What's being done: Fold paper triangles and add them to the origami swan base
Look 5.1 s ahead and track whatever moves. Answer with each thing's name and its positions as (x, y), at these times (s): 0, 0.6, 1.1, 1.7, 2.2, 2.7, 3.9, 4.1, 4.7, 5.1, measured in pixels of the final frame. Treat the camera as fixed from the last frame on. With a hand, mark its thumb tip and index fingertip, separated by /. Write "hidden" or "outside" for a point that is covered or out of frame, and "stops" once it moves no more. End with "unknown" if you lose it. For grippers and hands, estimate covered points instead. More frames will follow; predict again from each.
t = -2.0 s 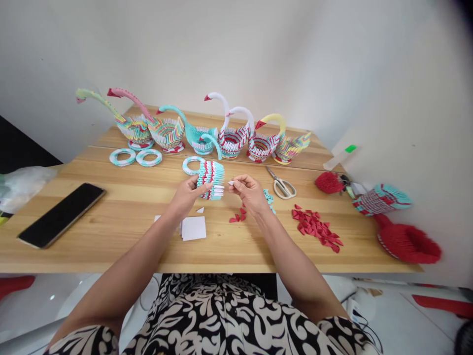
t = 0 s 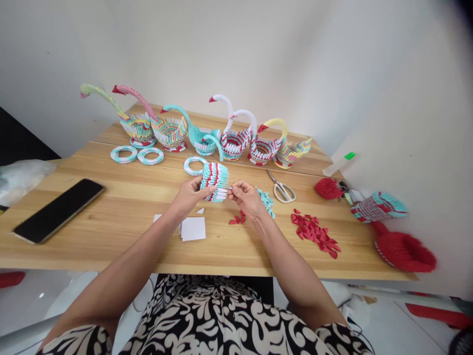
turquoise, red and white origami swan base: (215, 182) (216, 183) (216, 185) (214, 186) (215, 186) (215, 181) (214, 181) (214, 181) (196, 167) (192, 165)
left hand: (220, 188)/(215, 185) (221, 189)/(216, 187) (221, 189)/(218, 186) (218, 185)/(216, 185) (220, 188)/(215, 186) (222, 192)/(216, 189) (219, 190)/(215, 180) (219, 188)/(216, 181) (197, 169)/(196, 162) (193, 167)/(192, 161)
right hand: (233, 189)/(232, 189) (232, 190)/(232, 190) (231, 191)/(231, 192) (229, 189)/(230, 191) (228, 189)/(229, 191) (228, 189)/(227, 192) (223, 190)/(221, 193) (223, 190)/(223, 193) (229, 186)/(224, 182) (214, 189)/(214, 186)

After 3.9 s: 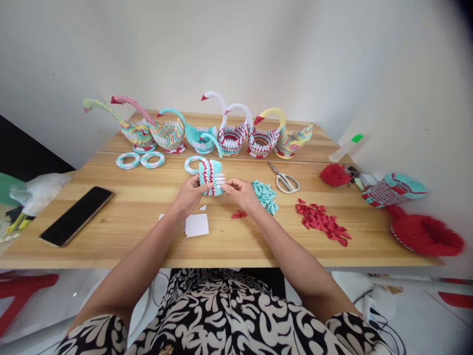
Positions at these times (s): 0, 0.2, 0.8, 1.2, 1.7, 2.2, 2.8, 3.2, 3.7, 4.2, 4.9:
turquoise, red and white origami swan base: (211, 177) (212, 177) (192, 166) (188, 164) (200, 168) (209, 175) (214, 177) (214, 178) (213, 178) (213, 178) (216, 182)
white folded paper triangle: hidden hidden (216, 186) (213, 185) (230, 179) (234, 177) (235, 177) (241, 173) (240, 177) (232, 180) (229, 190)
left hand: (217, 185)/(213, 177) (216, 184)/(214, 177) (193, 167)/(192, 161) (188, 166)/(189, 160) (196, 178)/(199, 171) (211, 183)/(212, 178) (215, 186)/(214, 182) (214, 185)/(215, 180) (215, 185)/(215, 181) (215, 185)/(216, 181) (218, 190)/(218, 185)
right hand: (222, 186)/(221, 189) (222, 185)/(222, 189) (228, 182)/(223, 178) (215, 186)/(215, 183) (226, 180)/(227, 181) (237, 178)/(236, 180) (235, 181)/(235, 175) (243, 174)/(243, 177) (238, 179)/(233, 179) (235, 181)/(229, 179) (229, 189)/(230, 189)

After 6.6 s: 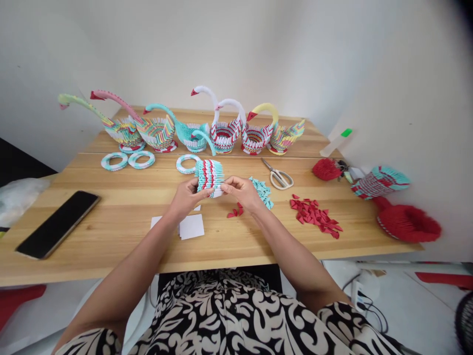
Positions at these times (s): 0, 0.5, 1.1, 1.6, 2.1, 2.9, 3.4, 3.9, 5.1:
turquoise, red and white origami swan base: (210, 177) (193, 168) (205, 175) (211, 180) (211, 179) (214, 178) (215, 179) (216, 182) (215, 184)
left hand: (216, 190)/(212, 186) (184, 167)/(189, 164) (187, 163)/(200, 171) (185, 180)/(191, 172) (202, 197)/(200, 168) (204, 192)/(203, 171) (203, 192)/(203, 171) (204, 194)/(204, 173) (196, 188)/(201, 170)
right hand: (221, 186)/(223, 189) (233, 172)/(226, 167) (212, 194)/(218, 158) (231, 178)/(232, 162) (222, 197)/(227, 164) (231, 184)/(230, 162) (233, 183)/(231, 163) stops

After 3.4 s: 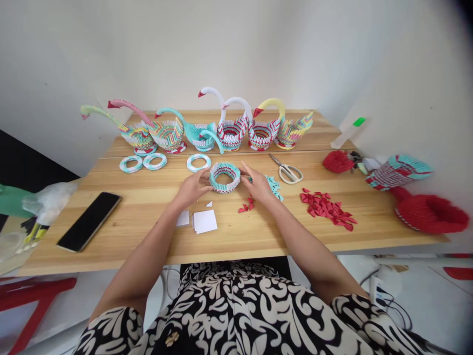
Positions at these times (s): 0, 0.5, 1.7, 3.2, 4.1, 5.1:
right hand: (242, 179)/(239, 160) (243, 178)/(238, 163) (244, 178)/(239, 163) (245, 175)/(240, 166) (235, 193)/(237, 160) (234, 195)/(234, 163)

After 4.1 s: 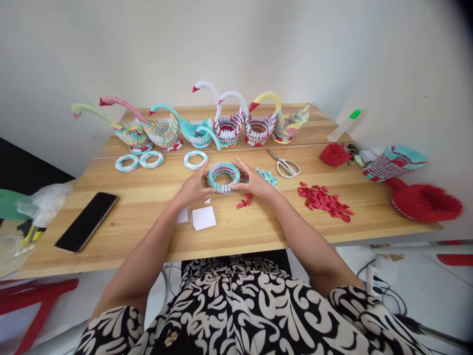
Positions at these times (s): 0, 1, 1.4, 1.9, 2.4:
left hand: (217, 190)/(208, 160) (216, 191)/(214, 167) (216, 191)/(214, 168) (213, 189)/(214, 170) (198, 176)/(201, 167)
right hand: (232, 188)/(234, 155) (232, 190)/(231, 159) (231, 187)/(231, 158) (231, 187)/(232, 158) (243, 168)/(240, 154)

